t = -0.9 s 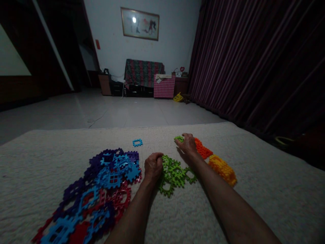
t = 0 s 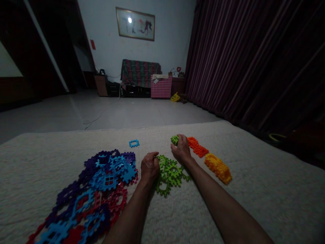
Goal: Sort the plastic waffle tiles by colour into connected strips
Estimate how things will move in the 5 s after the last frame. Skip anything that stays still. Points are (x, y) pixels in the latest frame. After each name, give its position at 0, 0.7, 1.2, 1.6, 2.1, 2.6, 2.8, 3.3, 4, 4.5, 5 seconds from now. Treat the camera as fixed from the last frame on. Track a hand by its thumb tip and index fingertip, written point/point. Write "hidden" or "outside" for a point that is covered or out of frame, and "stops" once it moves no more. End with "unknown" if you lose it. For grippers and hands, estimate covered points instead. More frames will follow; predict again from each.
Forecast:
green open-frame waffle tile: hidden hidden hidden hidden hidden hidden hidden (166, 160) (168, 155) (161, 153) (162, 154)
left hand: (154, 159)/(158, 153) (155, 159)/(159, 154) (155, 159)/(160, 155) (155, 158)/(160, 154) (154, 159)/(160, 154) (152, 158)/(155, 153) (152, 158)/(155, 153) (155, 157)/(159, 154) (163, 164)/(165, 156) (159, 153)/(158, 153) (160, 154)/(159, 154)
right hand: (173, 144)/(177, 135) (172, 142)/(177, 137) (171, 144)/(177, 139) (171, 143)/(178, 137) (171, 168)/(170, 162) (168, 167)/(168, 164) (169, 163)/(168, 161) (171, 160)/(171, 159) (173, 155)/(173, 154) (171, 156)/(170, 157) (164, 163)/(164, 151)

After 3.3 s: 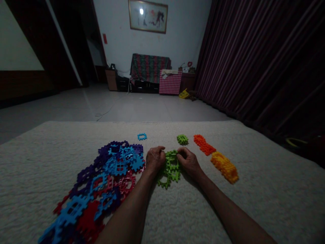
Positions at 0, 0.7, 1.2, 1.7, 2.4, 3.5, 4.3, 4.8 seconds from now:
green open-frame waffle tile: (172, 155) (175, 150) (168, 147) (169, 148) (170, 148) (172, 149) (185, 134) (183, 136)
left hand: (162, 151)/(165, 148) (169, 158)/(172, 151) (166, 147)/(165, 147) (167, 148)/(166, 148) (170, 150)/(169, 151) (170, 150)/(172, 157) (165, 148)/(167, 149) (165, 149)/(167, 148)
right hand: (177, 154)/(177, 154) (179, 150)/(180, 150) (178, 151)/(176, 152) (171, 157)/(171, 145) (170, 155)/(172, 144) (170, 154)/(171, 146) (183, 136)/(186, 131) (181, 138)/(183, 133)

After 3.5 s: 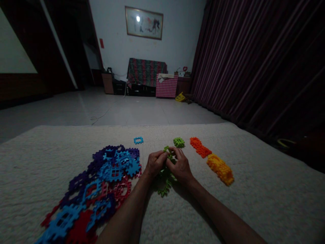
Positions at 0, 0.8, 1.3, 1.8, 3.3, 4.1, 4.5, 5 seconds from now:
green open-frame waffle tile: (168, 152) (181, 137) (179, 138) (179, 139) (179, 141) (179, 141) (179, 141) hidden
green open-frame waffle tile: hidden (181, 170) (181, 170) (181, 170) hidden (185, 159) (187, 150) (180, 139)
left hand: (166, 153)/(168, 160) (162, 151)/(164, 152) (162, 152)/(164, 151) (159, 151)/(160, 150) (159, 154)/(163, 150) stops
right hand: (167, 157)/(168, 149) (180, 138)/(182, 134) (177, 141)/(179, 136) (177, 141)/(179, 136) (180, 166)/(176, 161) (184, 163)/(184, 152) (187, 154)/(185, 146) (179, 141)/(181, 137)

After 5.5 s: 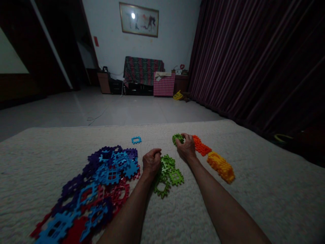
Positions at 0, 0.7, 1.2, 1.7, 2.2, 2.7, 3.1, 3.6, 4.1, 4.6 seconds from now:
green open-frame waffle tile: hidden (162, 166) (164, 165) (161, 160) (182, 153) (182, 154) (183, 148) (180, 141) stops
left hand: (158, 154)/(162, 150) (150, 150)/(151, 145) stops
right hand: (178, 139)/(181, 134) (168, 163)/(166, 154) (172, 170)/(159, 159) (166, 170)/(156, 168) (185, 156)/(180, 150) (180, 156)/(181, 147) (180, 152)/(182, 143) (179, 145)/(182, 136) (178, 146)/(182, 137) (173, 155)/(172, 155)

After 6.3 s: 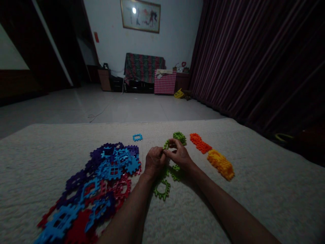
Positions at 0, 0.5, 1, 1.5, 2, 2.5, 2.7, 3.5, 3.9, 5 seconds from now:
green waffle tile: (170, 145) (183, 140) stops
green waffle tile: (162, 169) (162, 169) (162, 169) (162, 169) (162, 169) (162, 169) (162, 169) (163, 169) (169, 158) (181, 152)
left hand: (163, 153)/(165, 153) (159, 150)/(163, 146) (157, 151)/(162, 146) (156, 150)/(160, 146) (153, 151)/(157, 145) (159, 154)/(163, 149) (157, 154)/(162, 149) (153, 157)/(158, 151) (161, 155)/(166, 153) (165, 159)/(171, 154)
right hand: (164, 151)/(168, 141) (179, 141)/(185, 137) (179, 141)/(185, 138) (178, 141)/(186, 137) (170, 151)/(168, 149) (172, 149)/(168, 149) (173, 152)/(170, 150) (167, 175)/(160, 171) (176, 157)/(170, 156) (174, 155)/(179, 144)

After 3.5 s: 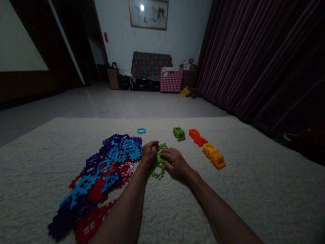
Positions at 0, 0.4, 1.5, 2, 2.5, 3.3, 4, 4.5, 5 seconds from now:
green waffle tile: (161, 157) (167, 147) (177, 142) (181, 135) stops
green lattice waffle tile: (173, 160) (173, 160) (173, 160) (173, 160) (173, 160) (173, 160) (172, 157) (178, 146) (177, 145)
left hand: (154, 147)/(159, 142) (160, 145)/(165, 144) (164, 148)/(169, 144) (155, 145)/(160, 141) (156, 146)/(160, 141) (153, 146)/(158, 140) (155, 146)/(160, 141) stops
right hand: (164, 161)/(159, 157) (173, 147)/(168, 146) (172, 146)/(177, 137) (179, 137)/(185, 133) (179, 136)/(187, 131) (168, 148)/(167, 145) (174, 158)/(172, 154) (184, 147)/(181, 141) (173, 148)/(178, 144)

